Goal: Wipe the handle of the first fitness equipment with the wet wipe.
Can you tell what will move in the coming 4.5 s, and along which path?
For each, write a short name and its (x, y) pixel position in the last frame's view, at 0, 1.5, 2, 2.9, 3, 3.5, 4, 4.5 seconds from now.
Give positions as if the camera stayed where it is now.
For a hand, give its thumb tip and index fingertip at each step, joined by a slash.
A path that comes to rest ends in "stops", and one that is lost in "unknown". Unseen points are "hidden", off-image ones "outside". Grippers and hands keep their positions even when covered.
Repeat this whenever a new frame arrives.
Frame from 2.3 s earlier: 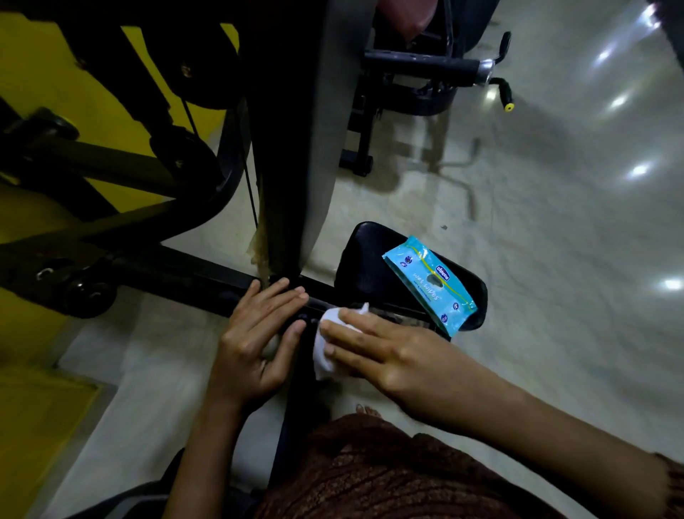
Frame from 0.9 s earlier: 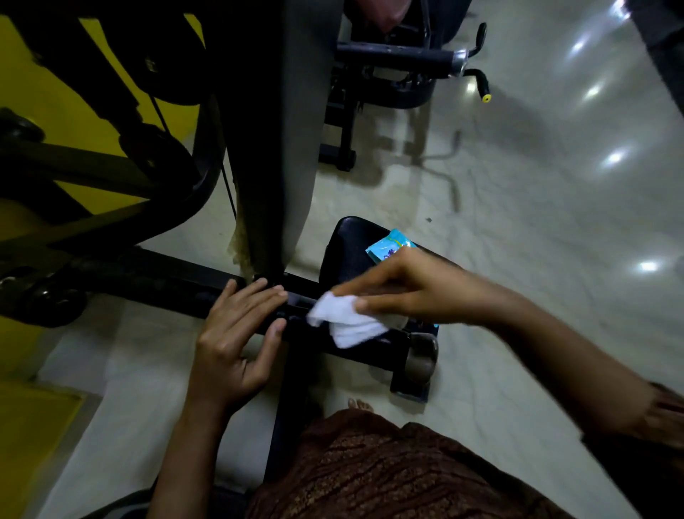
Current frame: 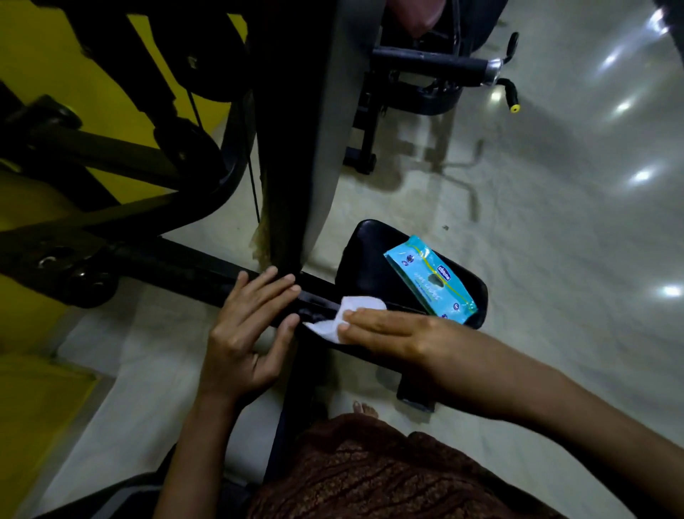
white wet wipe: (346, 318) (242, 289) (174, 259) (196, 300) (146, 274) (168, 254) (89, 234) (114, 264)
left hand: (292, 309)/(295, 284) (205, 285)/(208, 260) (172, 280)/(156, 246) (135, 279)/(123, 249) (113, 277)/(103, 250) (99, 275)/(105, 250) (77, 269)/(62, 240) (75, 271)/(57, 239)
right hand: (382, 356)/(342, 328) (260, 338)/(275, 349) (187, 257)/(171, 243) (192, 287)/(182, 285) (172, 287)/(154, 289) (184, 314)/(174, 306) (108, 232)/(89, 221) (140, 268)/(119, 273)

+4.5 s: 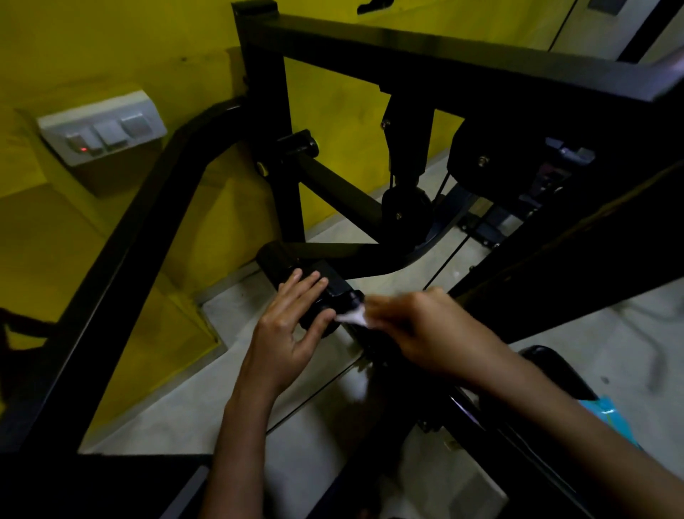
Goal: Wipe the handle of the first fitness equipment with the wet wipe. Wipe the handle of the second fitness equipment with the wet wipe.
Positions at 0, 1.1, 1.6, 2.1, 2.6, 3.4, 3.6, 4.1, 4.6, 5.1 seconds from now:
white wet wipe: (356, 316) (346, 293) (468, 347) outside hidden hidden hidden hidden hidden hidden
left hand: (330, 309)/(325, 274) (329, 308)/(326, 277) (402, 318)/(394, 287) outside unknown
right hand: (376, 331)/(353, 324) (359, 304)/(344, 291) (473, 337)/(458, 325) outside unknown

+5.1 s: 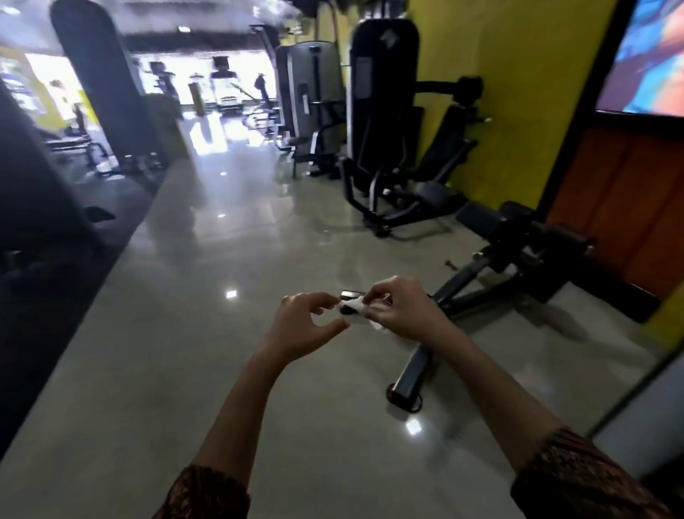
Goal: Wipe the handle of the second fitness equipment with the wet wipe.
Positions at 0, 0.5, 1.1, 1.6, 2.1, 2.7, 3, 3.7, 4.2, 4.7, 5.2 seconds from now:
white wet wipe: (366, 310) (404, 295) (414, 221) (377, 191) (363, 178) (388, 175) (400, 178) (408, 182) (403, 194) (401, 194) (407, 191)
left hand: (347, 322)/(340, 302) (378, 300)/(375, 285) (397, 230)/(395, 222) (365, 191)/(364, 187) (350, 176)/(351, 174) (375, 173)/(378, 173) (386, 177)/(390, 177) (386, 187)/(395, 188) (390, 193)/(398, 194) (390, 187)/(399, 192) (390, 186)/(399, 192)
right hand: (362, 308)/(360, 302) (404, 293)/(402, 287) (412, 222)/(412, 220) (374, 188)/(374, 188) (361, 175)/(362, 175) (388, 172)/(389, 173) (399, 177)/(402, 177) (407, 181)/(413, 182) (399, 195)/(406, 193) (405, 193)/(410, 193) (406, 192)/(411, 191)

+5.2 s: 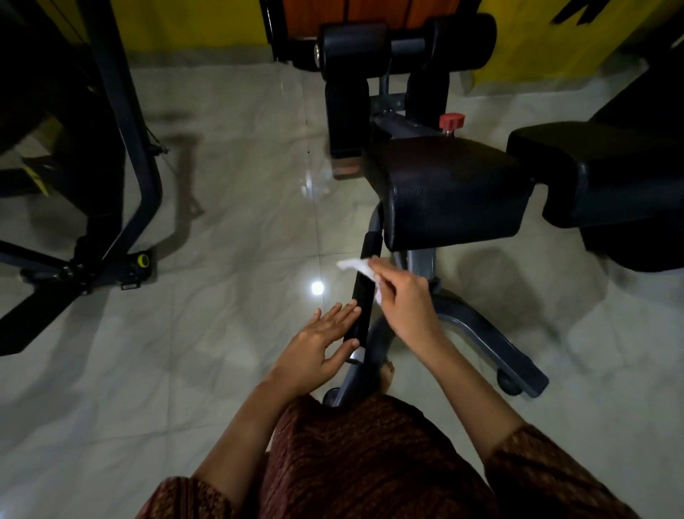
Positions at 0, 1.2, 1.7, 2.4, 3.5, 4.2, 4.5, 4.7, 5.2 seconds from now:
white wet wipe: (363, 271) (356, 287) (361, 273) (367, 290) (370, 309) (388, 263) (374, 297) (380, 268) (377, 271)
left hand: (364, 342)/(358, 303) (357, 339)/(364, 300) (347, 336)/(360, 304) (389, 243)/(412, 241) (398, 231)/(413, 237) (401, 220)/(425, 223) stops
right hand: (377, 281)/(369, 260) (369, 306)/(363, 286) (368, 298)/(367, 279) (358, 301)/(352, 293) (343, 328)/(369, 326) (361, 257)/(381, 258) (350, 317)/(376, 315) (355, 275)/(379, 274) (348, 265)/(369, 259)

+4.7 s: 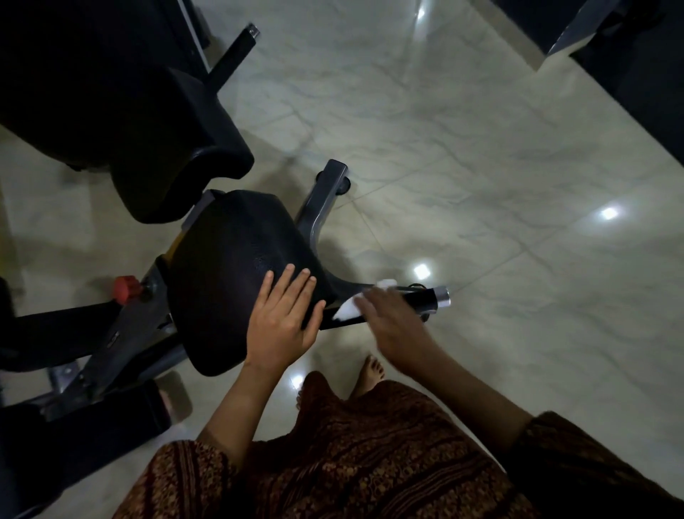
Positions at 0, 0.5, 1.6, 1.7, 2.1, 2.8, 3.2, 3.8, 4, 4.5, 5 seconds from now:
white wet wipe: (358, 303) (360, 306) (359, 307) (356, 313) (349, 308) (398, 300) (379, 306) (433, 301) (360, 327) (386, 306) (379, 301)
right hand: (379, 323)/(361, 303) (369, 334)/(347, 318) (367, 327)/(355, 307) (371, 321)/(362, 303) (369, 317)/(353, 301) (429, 313)/(414, 298) (402, 318)/(384, 304) (446, 305)/(431, 290) (367, 331)/(354, 323) (404, 308)/(383, 289) (400, 316)/(384, 291)

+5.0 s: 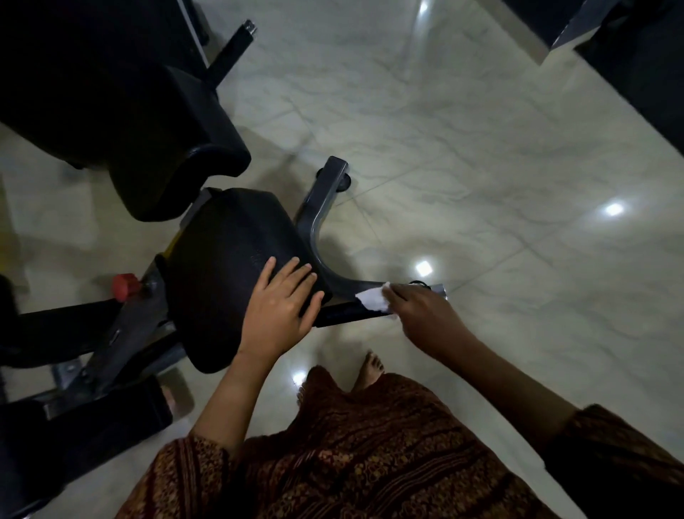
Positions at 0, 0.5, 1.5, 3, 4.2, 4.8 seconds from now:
white wet wipe: (375, 299) (415, 284) (423, 301) outside outside outside
left hand: (317, 288)/(307, 275) (316, 288)/(309, 274) (318, 292)/(310, 278) outside outside outside
right hand: (396, 313)/(380, 289) (432, 299)/(422, 294) (433, 304)/(420, 298) outside outside outside

